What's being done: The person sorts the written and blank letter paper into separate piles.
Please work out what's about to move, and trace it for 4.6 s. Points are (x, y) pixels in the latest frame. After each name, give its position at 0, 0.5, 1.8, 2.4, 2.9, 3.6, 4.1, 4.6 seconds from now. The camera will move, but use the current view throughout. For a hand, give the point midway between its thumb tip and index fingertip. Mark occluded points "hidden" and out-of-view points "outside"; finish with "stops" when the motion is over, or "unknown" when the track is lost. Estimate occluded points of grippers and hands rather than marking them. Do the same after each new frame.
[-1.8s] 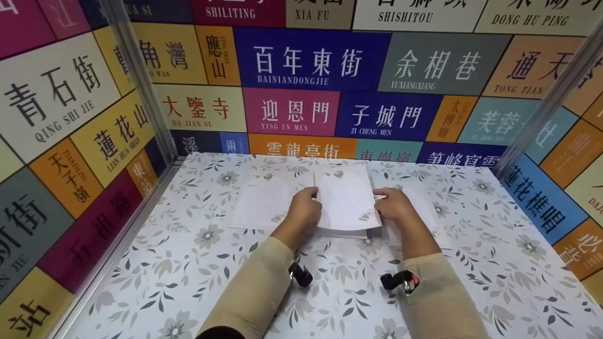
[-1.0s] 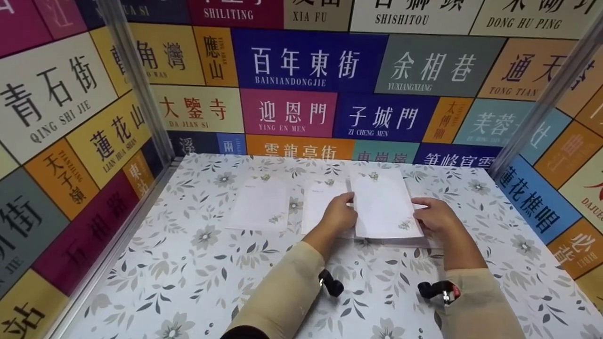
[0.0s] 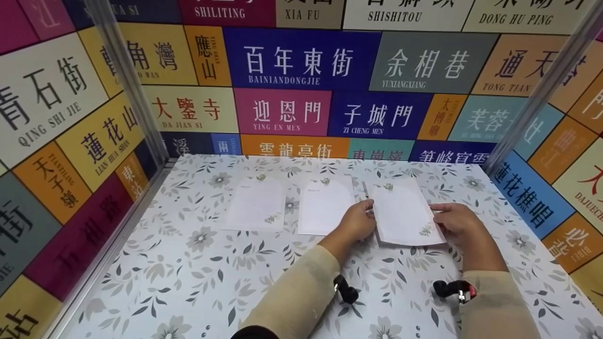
left hand: (378, 204) (382, 209) (326, 185) (320, 191) (326, 211) stops
right hand: (438, 209) (439, 209) (365, 187) (353, 192) (353, 213) stops

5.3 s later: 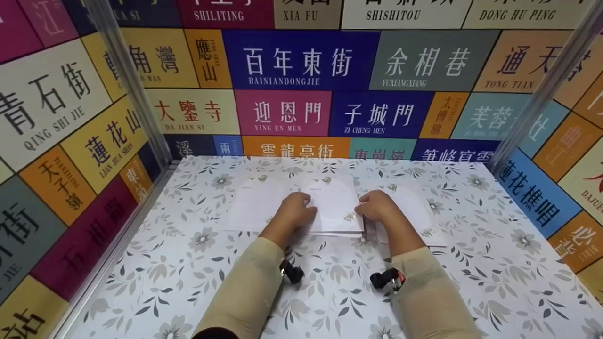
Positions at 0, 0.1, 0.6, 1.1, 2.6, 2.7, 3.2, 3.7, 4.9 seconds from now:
written floral letter sheet: (332, 202) (332, 203) (321, 197) (289, 193) (253, 205) stops
left hand: (318, 199) (314, 198) (301, 190) (269, 187) (263, 187) (271, 187) (300, 189) (322, 194) (326, 214)
right hand: (363, 203) (365, 203) (353, 196) (321, 196) (302, 195) (308, 192) (341, 190) (352, 195) (349, 215)

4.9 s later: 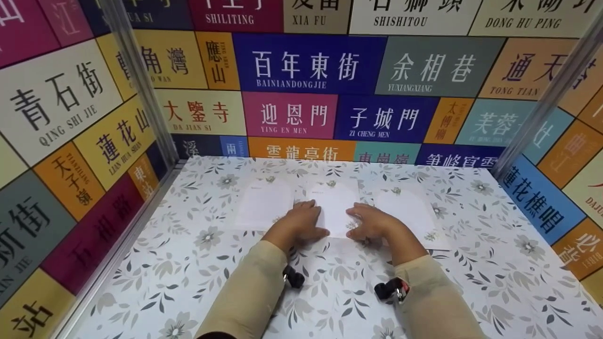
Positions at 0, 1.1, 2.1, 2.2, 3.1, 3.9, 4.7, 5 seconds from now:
written floral letter sheet: (334, 207) (336, 208) (327, 200) (325, 198) (286, 194) (269, 203) stops
left hand: (330, 216) (331, 214) (303, 189) (300, 187) (257, 186) (248, 195) (280, 190) (300, 191)
right hand: (353, 218) (356, 214) (356, 197) (354, 196) (310, 195) (293, 203) (326, 192) (345, 192)

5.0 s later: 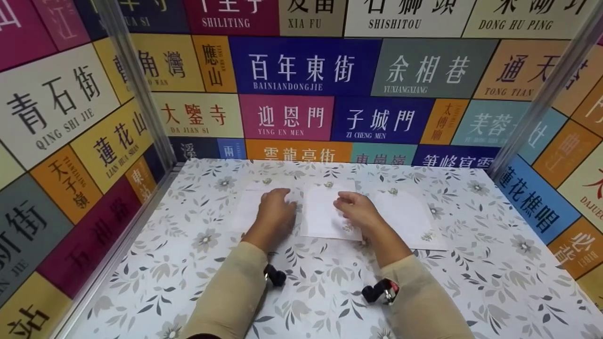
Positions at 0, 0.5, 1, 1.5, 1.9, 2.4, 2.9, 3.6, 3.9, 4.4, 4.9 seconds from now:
blank floral letter sheet: (325, 209) (325, 209) (325, 209) (325, 209) (325, 209) (331, 208) (332, 207) (333, 206) (335, 201) (338, 197) (361, 197)
left hand: (297, 192) (323, 195) (331, 211) unknown
right hand: (342, 193) (358, 198) (352, 213) (354, 221) (354, 221) (354, 219) (354, 219) (360, 209) (369, 201) (371, 199) (396, 201)

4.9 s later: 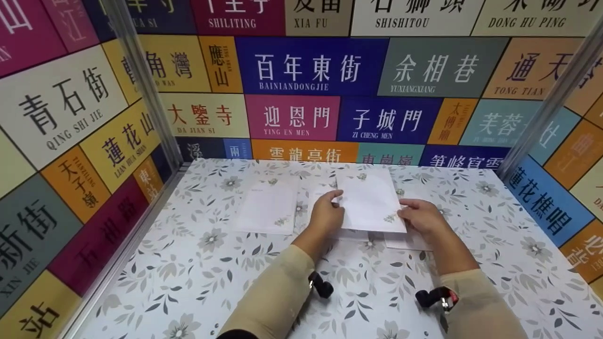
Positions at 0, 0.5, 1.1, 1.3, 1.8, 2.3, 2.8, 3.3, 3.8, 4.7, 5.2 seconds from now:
blank floral letter sheet: (368, 199) (396, 206) (413, 217) stops
written floral letter sheet: (319, 191) (319, 191) (319, 191) (319, 191) (319, 191) (319, 191) (319, 191) (319, 191) (319, 191) (336, 208) (338, 206)
left hand: (347, 196) (375, 202) (392, 215) (392, 217) (385, 209) (357, 197) (322, 193) (326, 199) (331, 217) (330, 216) (318, 199)
right hand: (403, 202) (432, 209) (449, 219) (451, 222) (439, 203) (396, 194) (367, 190) (358, 199) (360, 219) (361, 217) (371, 206)

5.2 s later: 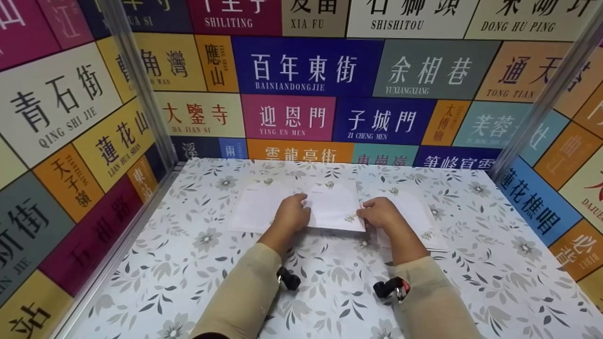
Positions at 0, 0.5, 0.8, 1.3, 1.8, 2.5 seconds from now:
written floral letter sheet: (334, 204) (330, 202) (322, 202) (289, 198) (269, 201) (267, 206)
left hand: (313, 198) (306, 196) (299, 193) (265, 191) (245, 196) (248, 191)
right hand: (366, 205) (363, 207) (354, 204) (319, 203) (299, 202) (303, 200)

